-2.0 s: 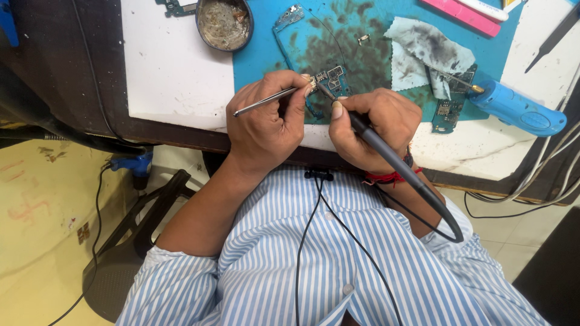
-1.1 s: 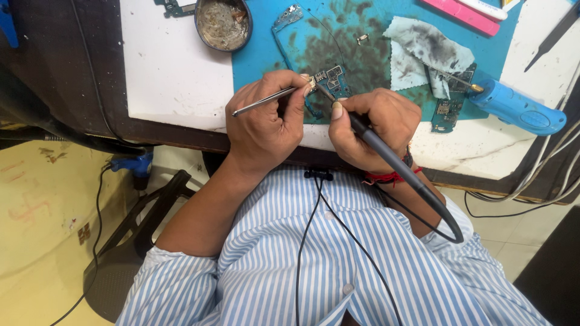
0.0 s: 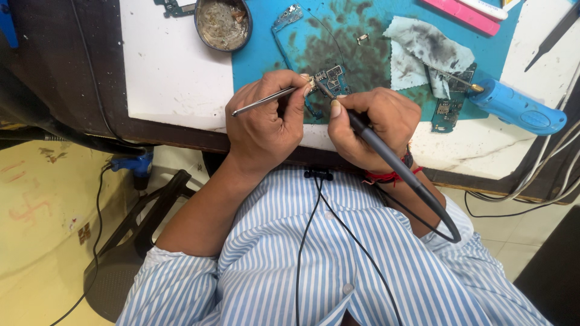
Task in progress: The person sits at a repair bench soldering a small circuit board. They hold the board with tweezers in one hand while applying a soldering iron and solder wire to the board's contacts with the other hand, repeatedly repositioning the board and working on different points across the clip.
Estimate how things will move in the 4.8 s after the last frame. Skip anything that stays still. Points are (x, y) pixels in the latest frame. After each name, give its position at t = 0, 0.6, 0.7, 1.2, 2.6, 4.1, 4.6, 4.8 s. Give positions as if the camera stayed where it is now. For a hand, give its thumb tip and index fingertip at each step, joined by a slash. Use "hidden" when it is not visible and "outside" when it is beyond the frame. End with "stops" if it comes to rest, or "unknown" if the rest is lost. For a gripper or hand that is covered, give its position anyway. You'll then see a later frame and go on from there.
black and grey soldering iron: (374, 141) (371, 141) (371, 142) (371, 143) (369, 146) (367, 149) (373, 146) (390, 138)
right hand: (336, 105)/(346, 105) (334, 106)/(345, 105) (335, 106)/(345, 105) (334, 107)/(345, 106) (332, 110)/(344, 111) (334, 112)/(345, 114) (344, 105)/(353, 104) (361, 93)/(366, 95)

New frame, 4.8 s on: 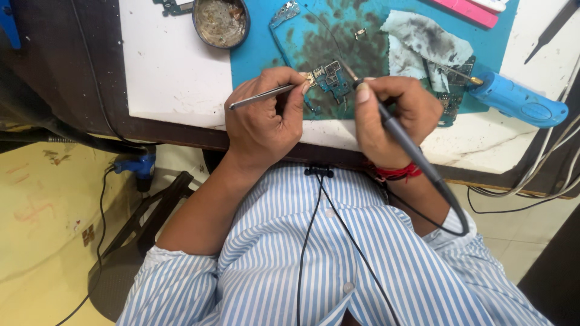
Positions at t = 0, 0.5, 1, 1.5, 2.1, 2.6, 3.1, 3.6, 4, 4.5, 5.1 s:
metal tweezers: (264, 95) (269, 84) (266, 75) (268, 90) stops
black and grey soldering iron: (396, 129) (408, 116) (391, 131) (434, 126) (422, 140) (384, 132) stops
blue circuit board with long arm: (324, 74) (324, 67) (323, 62) (323, 72) stops
left hand: (304, 83)/(297, 80) (305, 73)/(300, 70) (304, 66)/(299, 62) (306, 78)/(299, 76) (305, 79)/(298, 77) (307, 77)/(298, 76) (308, 79)/(299, 77) stops
right hand: (366, 84)/(371, 86) (378, 74)/(386, 75) (373, 101)/(367, 85) (395, 86)/(400, 91) (375, 106)/(386, 95) (345, 101)/(357, 99) (339, 101)/(351, 98) stops

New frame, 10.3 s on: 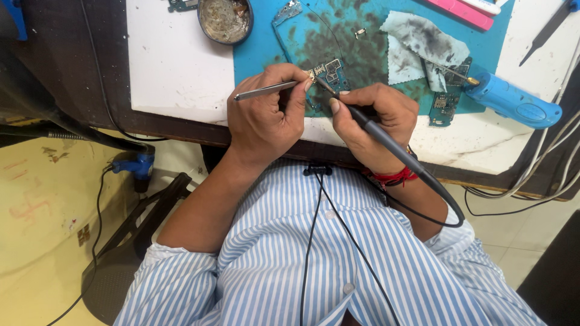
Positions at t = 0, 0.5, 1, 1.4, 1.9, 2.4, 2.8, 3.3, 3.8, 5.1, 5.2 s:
metal tweezers: (267, 90) (267, 90) (256, 83) (236, 66) (211, 60) (210, 66) (229, 67) (232, 70) (235, 72) (247, 84) (246, 84)
black and grey soldering iron: (376, 131) (374, 131) (363, 115) (356, 79) (326, 60) (322, 68) (360, 75) (344, 81) (333, 80) (376, 119) (375, 120)
blue circuit board with long arm: (324, 72) (325, 73) (322, 69) (330, 37) (322, 17) (309, 27) (321, 36) (316, 39) (308, 42) (299, 68) (299, 68)
left hand: (308, 79)/(301, 77) (307, 80)/(300, 78) (299, 74)/(290, 67) (281, 53)/(270, 44) (257, 43)/(243, 35) (256, 48)/(241, 40) (276, 54)/(263, 46) (279, 56)/(265, 46) (281, 55)/(268, 47) (290, 73)/(281, 66) (290, 73)/(281, 68)
right hand: (336, 101)/(346, 97) (335, 101)/(346, 97) (321, 93)/(350, 58) (344, 58)/(343, 19) (310, 31)/outside (313, 48)/(309, 21) (348, 28)/(357, 18) (334, 39)/(344, 28) (318, 55)/(326, 28) (341, 84)/(353, 78) (341, 85)/(352, 78)

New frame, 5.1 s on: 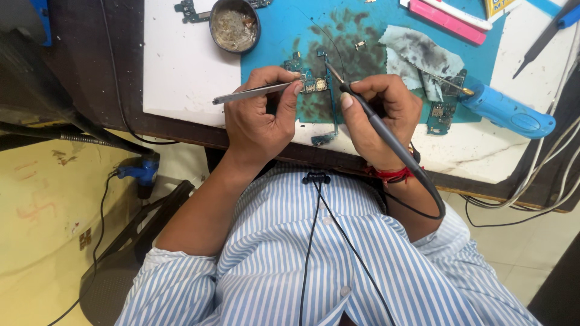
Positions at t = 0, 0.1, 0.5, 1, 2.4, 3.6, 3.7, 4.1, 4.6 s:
metal tweezers: (256, 92) (256, 92) (257, 92) (256, 93) (282, 98) (285, 98) stops
black and grey soldering iron: (381, 128) (380, 129) (379, 128) (379, 131) (387, 143) (384, 140) stops
left hand: (298, 82)/(290, 76) (298, 83)/(290, 77) (299, 82)/(289, 77) (297, 82)/(290, 77) (320, 94)/(310, 84) (320, 90)/(312, 88) stops
right hand: (347, 94)/(358, 88) (347, 95)/(358, 89) (346, 95)/(357, 88) (345, 100)/(353, 95) (351, 111)/(363, 111) (349, 109)/(360, 108) stops

